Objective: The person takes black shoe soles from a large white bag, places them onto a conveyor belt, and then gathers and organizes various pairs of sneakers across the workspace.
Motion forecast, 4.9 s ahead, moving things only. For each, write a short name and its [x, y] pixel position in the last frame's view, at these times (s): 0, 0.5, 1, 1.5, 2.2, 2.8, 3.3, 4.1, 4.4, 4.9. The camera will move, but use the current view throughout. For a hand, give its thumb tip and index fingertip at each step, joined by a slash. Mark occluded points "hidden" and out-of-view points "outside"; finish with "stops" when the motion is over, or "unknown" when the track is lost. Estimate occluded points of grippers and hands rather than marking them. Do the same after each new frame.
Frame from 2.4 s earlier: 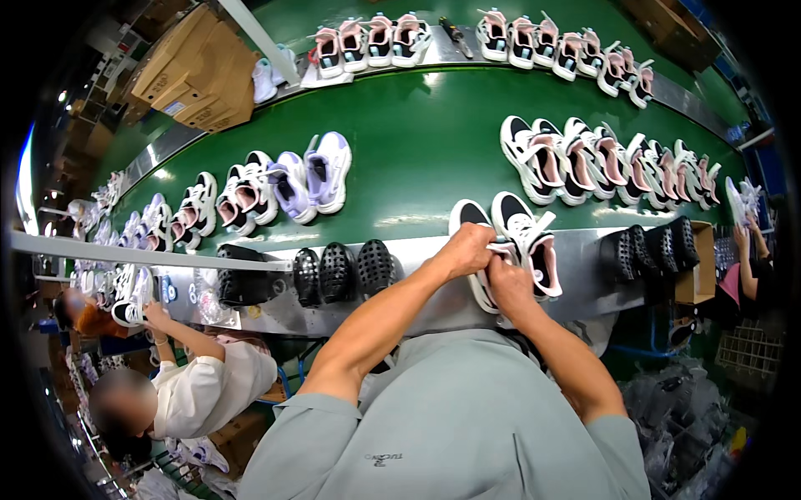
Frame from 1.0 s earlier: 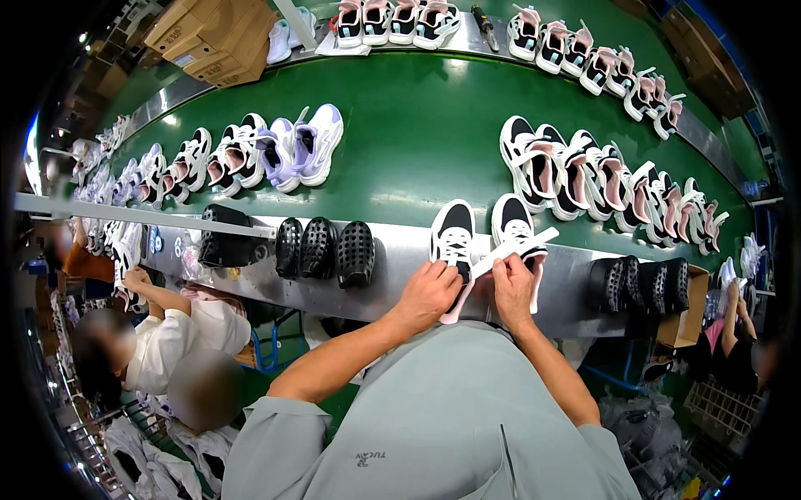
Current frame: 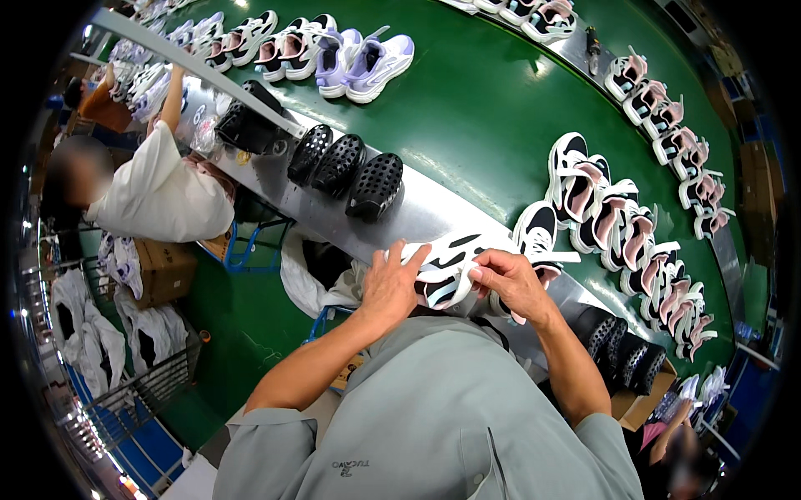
black and white sneaker with pink lining: [453, 267] [439, 283] [442, 233] [433, 232] [433, 232] [433, 232] [433, 232] [453, 225] [471, 217] [395, 72]
black and white sneaker with pink lining: [536, 250] [536, 250] [536, 250] [524, 276] [529, 274] [515, 275] [509, 268] [491, 252] [514, 244] [438, 97]
black and white sneaker with pink lining: [617, 222] [617, 222] [617, 222] [617, 222] [617, 222] [617, 222] [617, 222] [617, 222] [617, 222] [646, 226]
left hand: [418, 293]/[427, 250] [421, 291]/[437, 247] [418, 274]/[409, 240] [485, 262]/[483, 247] [496, 304]/[508, 296] [491, 290]/[476, 288] [485, 278]/[473, 282] [445, 302]/[476, 289] [494, 289]/[495, 275] [414, 122]/[423, 108]
right hand: [471, 270]/[470, 277] [439, 281]/[451, 281] [542, 296]/[550, 297] [507, 294]/[511, 280] [494, 296]/[498, 303] [538, 267]/[528, 276] [504, 287]/[500, 291] [490, 289]/[502, 275] [597, 267]/[619, 250] [627, 257]/[643, 253]

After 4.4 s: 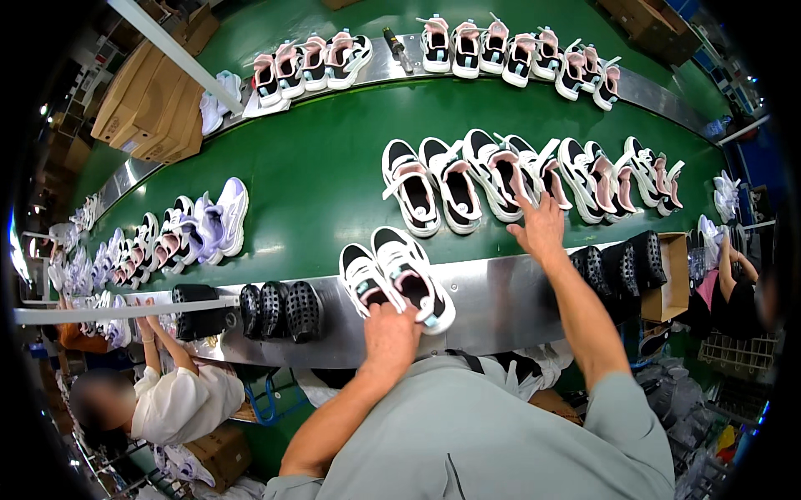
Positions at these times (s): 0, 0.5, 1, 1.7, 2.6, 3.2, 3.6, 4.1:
black and white sneaker with pink lining: [367, 284] [254, 211] [247, 217] stops
black and white sneaker with pink lining: [412, 279] [292, 207] [277, 207] stops
black and white sneaker with pink lining: [411, 187] [411, 187] [407, 206] [398, 293] [400, 290] [400, 290] [419, 278] [410, 290]
black and white sneaker with pink lining: [451, 185] [451, 185] [451, 206] [461, 284] [482, 270] [482, 268] [464, 280] [441, 289]
black and white sneaker with pink lining: [494, 175] [536, 148] [514, 133] stops
left hand: [418, 326]/[411, 315] [284, 245]/[282, 229] [425, 230]/[434, 213] [448, 277]/[440, 270] [493, 288]/[490, 282] [482, 296]/[468, 263] [447, 343]/[435, 324] [271, 333]/[255, 331]
right hand: [513, 227]/[520, 196] [540, 190]/[554, 172] [459, 242]/[464, 228] [622, 293]/[646, 295] [483, 304]/[500, 301] [495, 285]/[505, 270] [471, 297]/[483, 288] [437, 332]/[450, 329]

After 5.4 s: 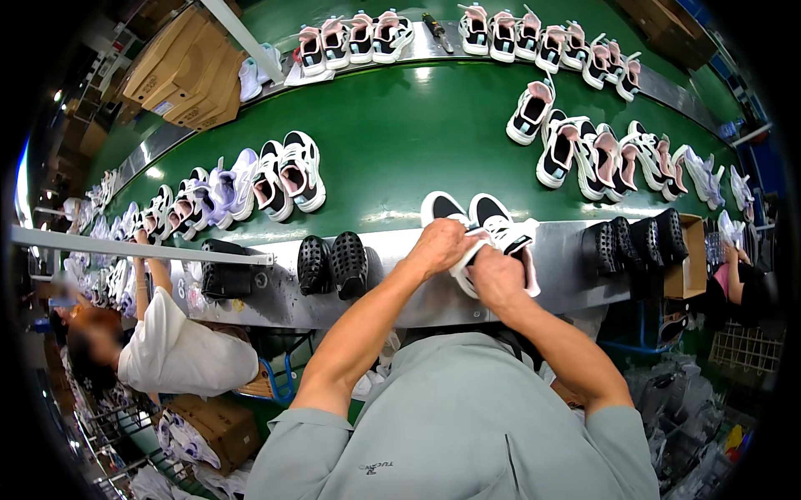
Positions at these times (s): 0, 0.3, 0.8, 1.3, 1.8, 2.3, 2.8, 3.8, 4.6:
black and white sneaker with pink lining: [454, 244] [451, 254] [454, 249] [452, 256] [451, 251] [459, 263] [452, 306] [443, 269] [443, 269]
black and white sneaker with pink lining: [506, 240] [506, 240] [506, 240] [506, 240] [506, 240] [506, 240] [506, 240] [518, 250] [507, 255]
left hand: [473, 238]/[455, 241] [469, 244]/[451, 251] [450, 277]/[438, 249] [433, 270]/[430, 257] [470, 292]/[469, 286] [462, 310]/[431, 286] [429, 330]/[417, 296] [497, 294]/[484, 284] [490, 288]/[487, 287]
right hand: [469, 274]/[487, 263] [465, 275]/[471, 266] [474, 249]/[480, 235] [461, 269]/[440, 266] [485, 250]/[481, 254] [472, 258]/[465, 256] [467, 293]/[472, 292] [534, 274]/[539, 266] [509, 287]/[517, 267]

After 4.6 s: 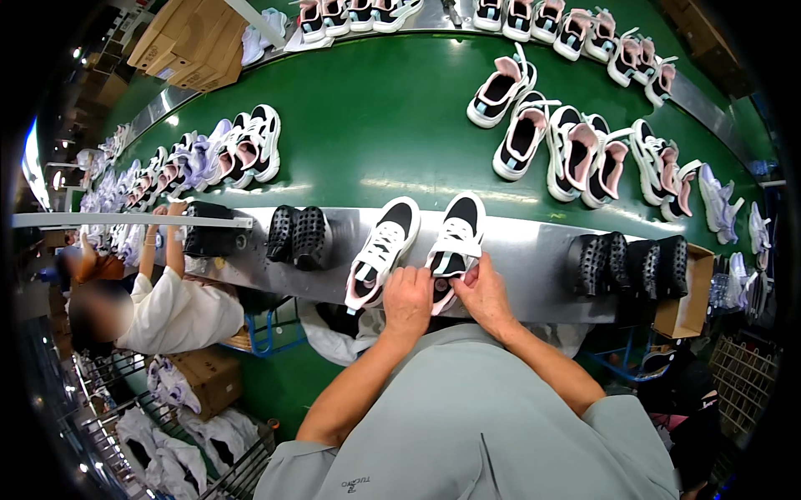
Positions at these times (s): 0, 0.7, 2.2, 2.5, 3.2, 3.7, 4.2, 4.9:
black and white sneaker with pink lining: [383, 251] [383, 251] [400, 245] [304, 138] stops
black and white sneaker with pink lining: [454, 249] [443, 249] [445, 247] [448, 229] [345, 127] stops
black and white sneaker with pink lining: [501, 91] [501, 91] [501, 91] [501, 91] [501, 91] [487, 91] [555, 93] [552, 87]
left hand: [430, 280]/[426, 278] [443, 290]/[435, 289] [387, 303]/[389, 296] [417, 313]/[409, 288] [369, 365]/[370, 361] [373, 352]/[374, 350] [430, 434]/[433, 438] [394, 393]/[398, 391]
right hand: [455, 282]/[471, 262] [446, 290]/[453, 271] [451, 278]/[463, 270] [444, 307]/[445, 264] [355, 159]/[363, 127] [491, 123]/[498, 87] [550, 113]/[559, 102] [426, 341]/[436, 325]

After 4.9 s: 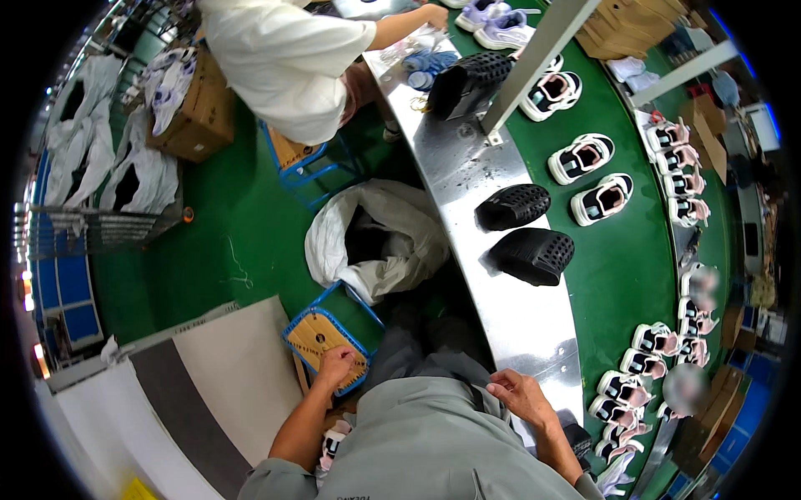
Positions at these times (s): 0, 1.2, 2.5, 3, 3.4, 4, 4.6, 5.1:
stack of black perforated shoe inserts: hidden hidden [370, 227] [355, 225] [349, 213] [343, 220] [340, 225] [373, 246]
left hand: [352, 353]/[354, 354] [388, 325]/[388, 324] [329, 206]/[321, 196] [343, 220]/[337, 207] [345, 207]/[348, 205] [320, 220]/[319, 215] [327, 224]/[327, 220] [346, 246]/[346, 236]
right hand: [487, 385]/[494, 377] [438, 328]/[439, 323] [378, 228]/[380, 227] [369, 232]/[367, 228] [349, 217]/[348, 211] [350, 218]/[349, 216] [347, 235]/[338, 212] [384, 234]/[376, 240]

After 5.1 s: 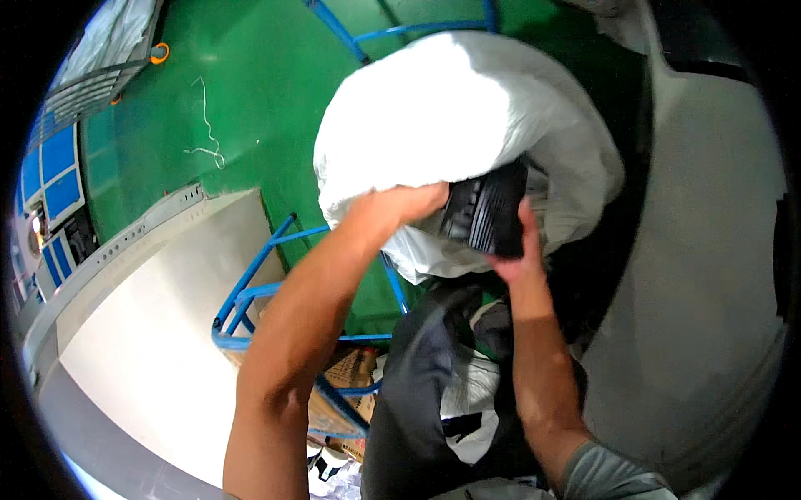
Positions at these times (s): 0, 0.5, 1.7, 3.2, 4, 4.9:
stack of black perforated shoe inserts: [486, 210] outside outside outside outside hidden
left hand: [426, 176]/[433, 150] outside/[505, 487] outside outside outside [287, 429]/[290, 437]
right hand: [521, 199]/[491, 189] outside/[553, 441] outside outside outside [637, 493]/[651, 480]

